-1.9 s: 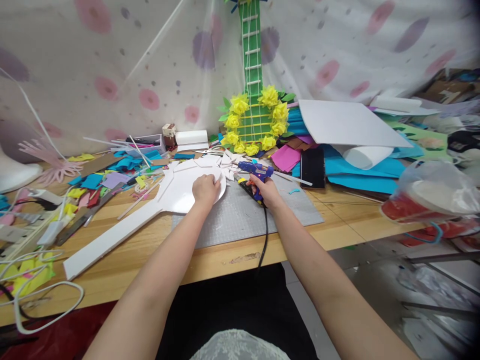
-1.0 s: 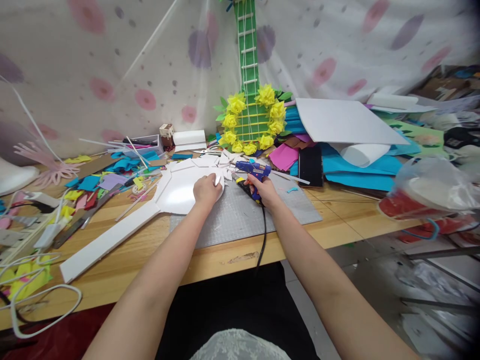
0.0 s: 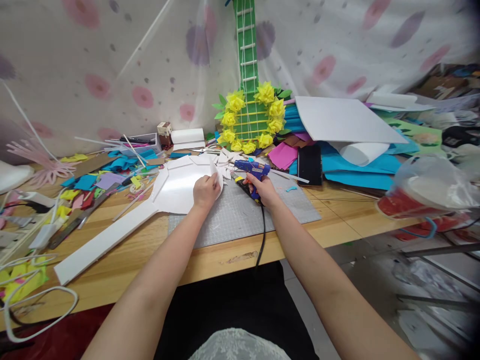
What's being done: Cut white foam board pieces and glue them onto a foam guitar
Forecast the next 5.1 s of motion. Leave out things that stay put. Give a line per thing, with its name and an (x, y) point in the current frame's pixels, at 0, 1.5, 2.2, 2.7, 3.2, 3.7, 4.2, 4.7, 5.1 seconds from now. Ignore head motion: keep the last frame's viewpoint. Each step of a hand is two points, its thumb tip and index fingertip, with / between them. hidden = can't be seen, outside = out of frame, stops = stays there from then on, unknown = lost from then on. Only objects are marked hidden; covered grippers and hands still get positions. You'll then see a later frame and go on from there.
blue hot glue gun: (253, 171) (252, 171) (252, 170) (253, 171) (255, 170) (263, 172) (255, 177) (278, 166) (287, 164)
left hand: (215, 184)/(216, 176) (216, 178)/(216, 172) (216, 179)/(216, 172) (216, 179)/(217, 171) (214, 170)/(215, 160) (225, 169)/(229, 164) (222, 159)/(226, 150) (240, 161)/(236, 153) (246, 165)/(251, 166)
right hand: (248, 173)/(246, 181) (247, 173)/(245, 182) (246, 173)/(246, 181) (247, 173)/(246, 182) (250, 171)/(249, 178) (252, 179)/(261, 177) (247, 192)/(257, 178) (269, 171)/(280, 167) (276, 166)/(285, 164)

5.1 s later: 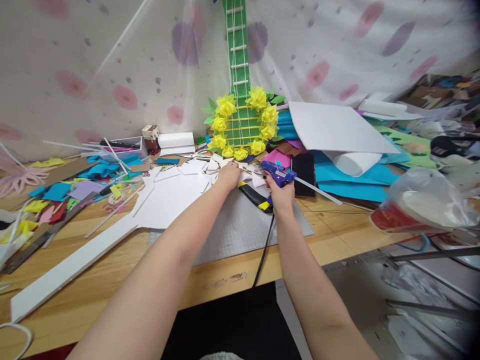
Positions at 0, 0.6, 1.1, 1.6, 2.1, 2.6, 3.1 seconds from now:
blue hot glue gun: (279, 174) (280, 175) (271, 173) (230, 197) (227, 199) (228, 196) (229, 194)
small white foam wedge: hidden (244, 180) (219, 169) (190, 195) (192, 199) (195, 202) (198, 205)
left hand: (237, 173)/(242, 175) (247, 187)/(244, 182) (226, 172)/(223, 162) (188, 191)/(193, 189) (189, 195)/(194, 192) (195, 199)/(199, 195) (197, 203)/(201, 199)
right hand: (268, 176)/(277, 173) (271, 175)/(275, 177) (262, 176)/(263, 177) (222, 204)/(227, 210) (221, 207)/(226, 210) (223, 204)/(229, 209) (223, 202)/(230, 207)

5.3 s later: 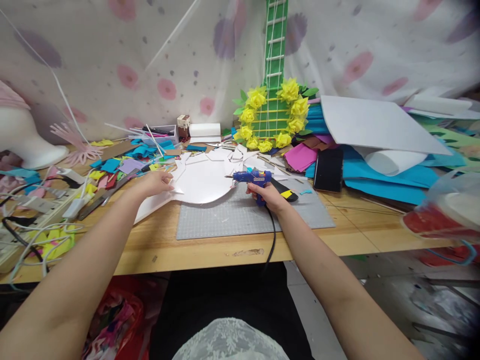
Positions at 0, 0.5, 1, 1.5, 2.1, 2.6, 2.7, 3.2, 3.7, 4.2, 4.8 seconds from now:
blue hot glue gun: (253, 178) (254, 178) (254, 178) (254, 178) (271, 170) (279, 167) (279, 167) (278, 168) (278, 167) (269, 168) (262, 173)
white foam board guitar: (187, 184) (187, 184) (187, 184) (187, 184) (187, 184) (187, 184) (187, 184) (180, 180) (176, 179) stops
white foam strip: hidden hidden hidden hidden hidden hidden hidden hidden (237, 158) (233, 162) (232, 174)
left hand: (172, 187)/(172, 179) (172, 189)/(175, 181) (176, 186)/(178, 183) (176, 188)/(179, 183) (204, 176)/(203, 172) (241, 171)/(243, 166) (241, 173)/(241, 169) (232, 173)/(233, 168) (231, 165)/(236, 160) (230, 162)/(232, 162) (230, 171)/(229, 173)
right hand: (248, 184)/(248, 187) (248, 184)/(249, 187) (248, 184)/(249, 188) (248, 184)/(249, 187) (261, 171)/(262, 175) (268, 169)/(269, 171) (268, 169)/(270, 171) (268, 170)/(267, 173) (268, 170)/(266, 174) (260, 173)/(259, 175) (254, 176)/(257, 181)

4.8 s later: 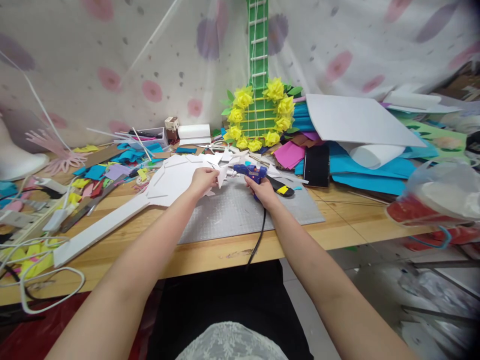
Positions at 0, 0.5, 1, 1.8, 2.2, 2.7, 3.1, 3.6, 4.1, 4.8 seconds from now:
white foam strip: (222, 175) (222, 175) (220, 172) (223, 178) (223, 175) (222, 177) (220, 175) (213, 176) (176, 189) (184, 189)
left hand: (220, 173)/(219, 174) (221, 170)/(217, 170) (219, 179)/(221, 174) (225, 178)/(222, 177) (219, 176)/(219, 176) (219, 175)/(218, 176) (217, 174)/(216, 175) (210, 175)/(210, 175) (171, 189)/(171, 188) (185, 181)/(184, 180)

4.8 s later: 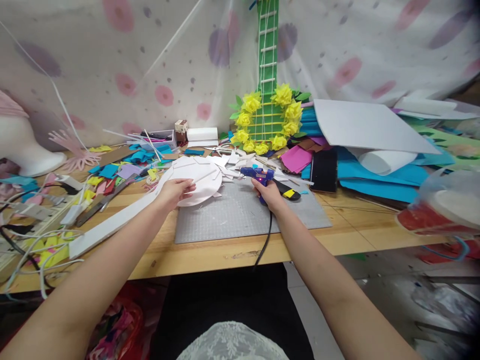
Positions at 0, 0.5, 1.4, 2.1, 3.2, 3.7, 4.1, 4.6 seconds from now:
blue hot glue gun: (259, 175) (262, 172) (262, 184) (267, 180) stops
white foam strip: (193, 189) (191, 193) (198, 194) (200, 189) (209, 187) (210, 188) stops
left hand: (194, 181)/(193, 181) (196, 182)/(193, 180) (202, 195)/(205, 192) (198, 182)/(199, 185) (211, 189)/(214, 188) (212, 193)/(217, 187) (213, 191)/(219, 187) (216, 190)/(220, 185)
right hand: (251, 178)/(255, 185) (251, 176)/(253, 179) (262, 189)/(263, 182) (264, 186)/(266, 179) stops

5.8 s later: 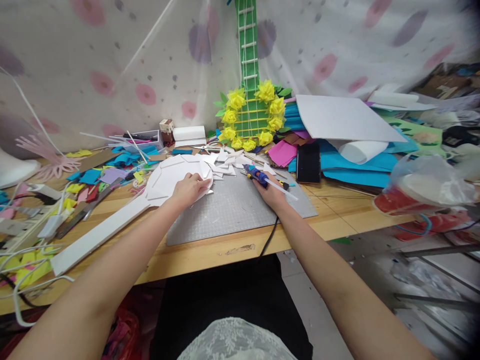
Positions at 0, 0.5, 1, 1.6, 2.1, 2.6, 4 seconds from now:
blue hot glue gun: (257, 176) (265, 172) (270, 169) (249, 172) (227, 173) (230, 165) (236, 165)
white foam triangle: hidden hidden (230, 163) (204, 176) (197, 183) (197, 182) (189, 182)
left hand: (207, 188)/(211, 183) (206, 170)/(208, 169) (226, 168)/(227, 168) (201, 169)/(208, 169) (196, 170)/(204, 174) (196, 173)/(204, 174) (192, 175)/(195, 177)
right hand: (255, 180)/(256, 177) (260, 176)/(263, 172) (265, 174)/(268, 171) (242, 178)/(244, 185) (222, 181)/(229, 188) (224, 172)/(231, 179) (230, 172)/(235, 179)

